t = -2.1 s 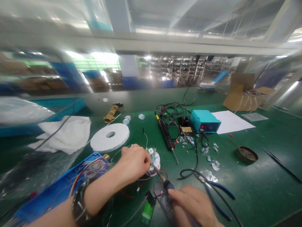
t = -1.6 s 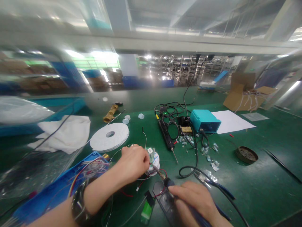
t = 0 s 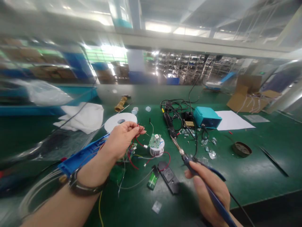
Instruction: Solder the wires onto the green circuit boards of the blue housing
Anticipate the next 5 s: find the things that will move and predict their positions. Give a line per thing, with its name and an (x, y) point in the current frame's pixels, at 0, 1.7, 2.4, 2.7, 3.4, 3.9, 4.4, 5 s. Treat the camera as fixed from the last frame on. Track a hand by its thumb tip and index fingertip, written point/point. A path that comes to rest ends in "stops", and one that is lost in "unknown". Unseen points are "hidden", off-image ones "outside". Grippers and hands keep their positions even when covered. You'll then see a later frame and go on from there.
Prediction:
blue-handled soldering iron: (193, 170) (151, 118) (144, 119) (147, 149) (153, 162) (160, 161) (172, 175) (181, 163)
small circuit board with antenna lead: (156, 139) (156, 139) (153, 128) (154, 123) stops
solder wire spool: (157, 148) (157, 148) (157, 148) (156, 147) (157, 168) (156, 170) (155, 174) (155, 174)
green circuit board with white label and yellow wire: (117, 173) (117, 173) (117, 173) (117, 173) (120, 177) (104, 184) (139, 175) (156, 166)
right hand: (197, 179)/(191, 165) (145, 124)/(146, 114) (139, 133)/(140, 122) (142, 157)/(143, 144) (149, 186)/(148, 171) (153, 190)/(155, 167) (163, 205)/(165, 189) (175, 181)/(177, 171)

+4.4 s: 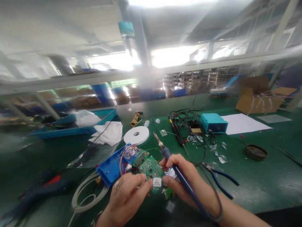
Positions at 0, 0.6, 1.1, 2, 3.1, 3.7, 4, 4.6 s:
blue-handled soldering iron: (172, 163) (182, 157) (183, 161) (162, 167) (164, 151) (176, 148) (186, 146) (183, 148)
red and black wire with white connector: hidden hidden hidden (145, 185) (144, 158) (148, 167) (149, 167) (151, 167)
green circuit board with white label and yellow wire: (152, 172) (166, 165) (168, 168) (166, 172) stops
left hand: (141, 182)/(150, 181) (152, 166)/(154, 160) (154, 162)/(151, 154) (152, 175)/(159, 181) (153, 159)/(153, 158) (153, 165)/(154, 167) (156, 164)/(156, 167) (157, 164)/(157, 167)
right hand: (167, 182)/(167, 171) (178, 171)/(178, 163) (179, 171)/(178, 163) (157, 174)/(157, 177) (161, 157)/(159, 158) (174, 153)/(170, 147) (185, 143)/(180, 145) (180, 145)/(176, 149)

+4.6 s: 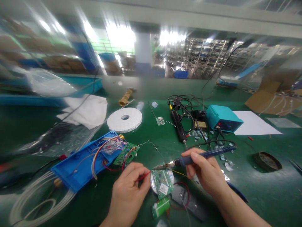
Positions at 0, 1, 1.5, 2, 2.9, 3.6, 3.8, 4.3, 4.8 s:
blue-handled soldering iron: (194, 158) (194, 158) (194, 158) (195, 158) (195, 158) (206, 154) (204, 155) (181, 167) (173, 174)
red and black wire with white connector: (141, 178) (142, 174) (143, 172) (143, 173) (144, 172) (143, 174) (144, 174) (143, 174) (142, 178)
right hand: (191, 153)/(183, 156) (190, 153)/(182, 156) (190, 153)/(182, 157) (191, 153)/(183, 157) (191, 154)/(183, 157) (204, 148)/(195, 150) (201, 149)/(193, 150) (175, 183)/(171, 172) (165, 209)/(165, 179)

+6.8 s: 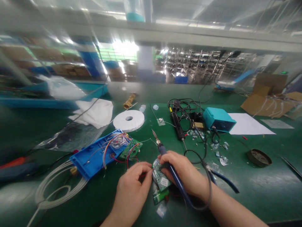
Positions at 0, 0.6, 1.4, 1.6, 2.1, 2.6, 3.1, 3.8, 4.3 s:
blue-handled soldering iron: (168, 163) (195, 156) (189, 156) stops
right hand: (165, 171)/(161, 167) (191, 153)/(185, 149) (184, 153)/(180, 156) stops

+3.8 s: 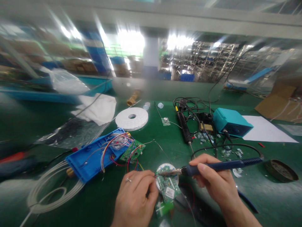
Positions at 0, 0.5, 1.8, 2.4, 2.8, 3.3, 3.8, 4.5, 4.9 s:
blue-handled soldering iron: (205, 168) (203, 169) (210, 167) (181, 173) (180, 174) (182, 181) (187, 178) (187, 180) (187, 176)
red and black wire with white connector: (155, 177) (155, 176) (155, 176) (155, 176) (156, 176) (153, 176) (149, 174) (142, 183) (145, 197)
left hand: (153, 178)/(157, 183) (153, 178)/(157, 183) (154, 178)/(157, 184) (154, 178)/(157, 184) (153, 182)/(158, 184) (147, 191)/(154, 186) (140, 192)/(147, 185) (137, 209)/(142, 198) (142, 226)/(149, 212)
right hand: (197, 163)/(192, 167) (196, 164)/(191, 167) (201, 161)/(195, 164) (174, 202)/(171, 178) (174, 210)/(172, 178) (174, 217)/(174, 193) (179, 218)/(181, 182) (182, 215)/(178, 179) (182, 210)/(180, 177)

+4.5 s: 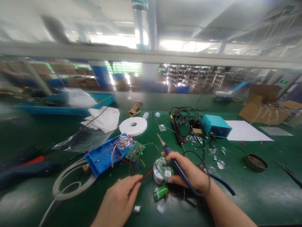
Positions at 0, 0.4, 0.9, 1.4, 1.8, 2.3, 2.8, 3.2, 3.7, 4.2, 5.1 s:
blue-handled soldering iron: (174, 161) (174, 159) (171, 163) (175, 160) (176, 159) (175, 156) (167, 150) (166, 152) (172, 160) stops
red and black wire with white connector: (143, 177) (145, 188) (149, 197) stops
green circuit board with white label and yellow wire: (165, 169) (164, 168) (163, 170) (164, 168) (164, 167) (163, 164) (160, 160) (160, 163) (163, 163) stops
green circuit board with multicolored wires: (135, 151) (135, 151) (135, 151) (140, 150) (138, 151) (139, 150) (141, 147) (141, 147) (138, 151) stops
left hand: (140, 183)/(144, 177) (144, 193)/(148, 185) (125, 166)/(131, 158) (143, 162)/(147, 164) (149, 164)/(152, 163) (151, 160)/(154, 163) (153, 154)/(155, 155) (155, 154)/(157, 158) (149, 159)/(149, 161) (148, 161)/(149, 162) (148, 162)/(149, 164)
right hand: (171, 184)/(167, 160) (171, 181)/(169, 159) (169, 180)/(166, 165) (169, 177)/(170, 161) (170, 173)/(171, 159) (169, 168)/(170, 157) (162, 156)/(161, 154) (163, 157)/(160, 157) (166, 176)/(167, 162) (167, 173)/(167, 161) (167, 173)/(167, 162)

